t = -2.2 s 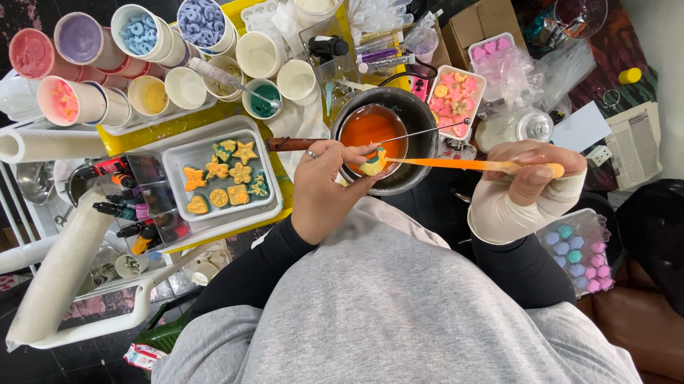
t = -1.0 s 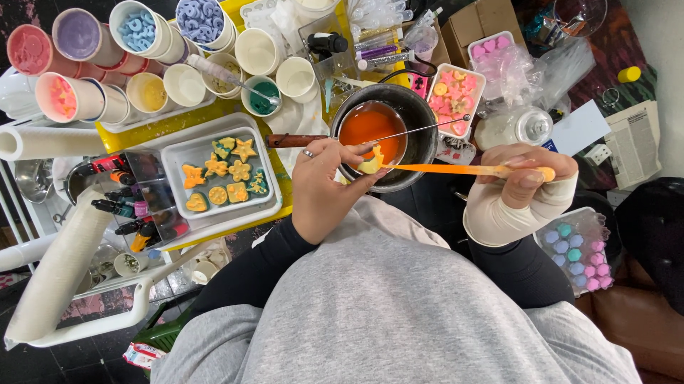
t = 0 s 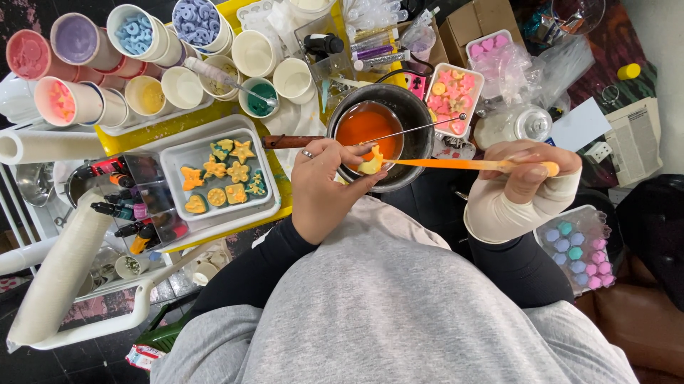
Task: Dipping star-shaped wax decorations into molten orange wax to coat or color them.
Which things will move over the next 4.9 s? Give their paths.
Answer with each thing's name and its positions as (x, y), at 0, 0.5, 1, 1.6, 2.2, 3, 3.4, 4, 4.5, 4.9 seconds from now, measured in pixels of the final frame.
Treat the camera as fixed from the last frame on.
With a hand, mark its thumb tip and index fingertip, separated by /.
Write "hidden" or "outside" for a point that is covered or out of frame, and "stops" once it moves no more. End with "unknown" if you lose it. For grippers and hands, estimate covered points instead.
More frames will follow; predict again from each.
green and yellow wax decoration: (372, 162) (372, 168) (375, 178) (375, 170) stops
orange plastic pipette: (471, 164) (494, 155) (493, 155) (479, 158) (478, 155) (473, 157) (474, 154) (473, 149) (474, 156) (472, 150)
left hand: (381, 175)/(357, 167) (383, 182)/(358, 172) (392, 200)/(374, 143) (392, 191)/(365, 152) (392, 192)/(363, 154) (393, 194)/(359, 153) (393, 192)/(359, 154) (393, 194)/(363, 153) stops
right hand: (537, 175)/(526, 162) (581, 153)/(550, 153) (583, 152)/(551, 147) (554, 148)/(525, 146) (551, 149)/(524, 147) (548, 149)/(522, 146) (547, 144)/(521, 142) (549, 144)/(524, 141) (545, 150)/(521, 144) (543, 141)/(519, 140)

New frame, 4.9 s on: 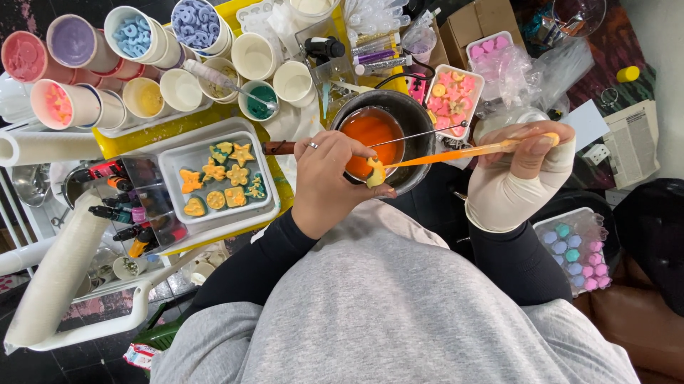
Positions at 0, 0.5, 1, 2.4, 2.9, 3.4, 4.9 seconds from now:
left hand: (393, 195)/(365, 158) (391, 196)/(365, 158) (391, 196)/(364, 159) (378, 215)/(388, 161) (371, 183)/(383, 149) (351, 147)/(370, 151) (355, 150)/(370, 155)
right hand: (545, 144)/(521, 143) (547, 152)/(522, 147) (549, 150)/(525, 145) (566, 138)/(529, 142) (568, 130)/(533, 135) (565, 130)/(529, 133) (560, 141)/(526, 142)

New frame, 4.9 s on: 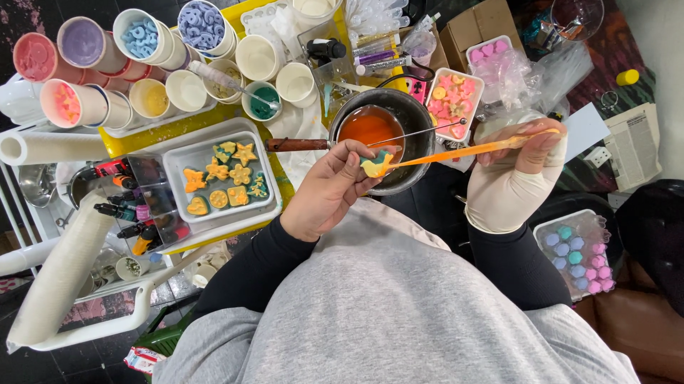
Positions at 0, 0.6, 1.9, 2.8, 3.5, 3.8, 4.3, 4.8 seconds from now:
green and yellow wax decoration: (376, 164) (374, 164) (374, 158) (373, 160) (372, 161) (370, 161) (367, 158) (359, 151)
orange plastic pipette: (474, 149) (472, 150) (468, 148) (470, 145) (467, 148) (488, 138) (509, 142) (484, 122)
left hand: (354, 152)/(368, 156) (352, 149)/(368, 155) (359, 152)/(367, 154) (358, 152)/(368, 154) (357, 152)/(367, 152) (349, 148)/(363, 150) (345, 144)/(365, 146) (335, 143)/(353, 146)
right hand: (556, 140)/(522, 142) (548, 140)/(521, 141) (546, 136)/(518, 138) (547, 135)/(520, 137) (545, 139)/(516, 140) (582, 135)/(549, 132) (603, 140)/(563, 138) (529, 155)/(534, 158)

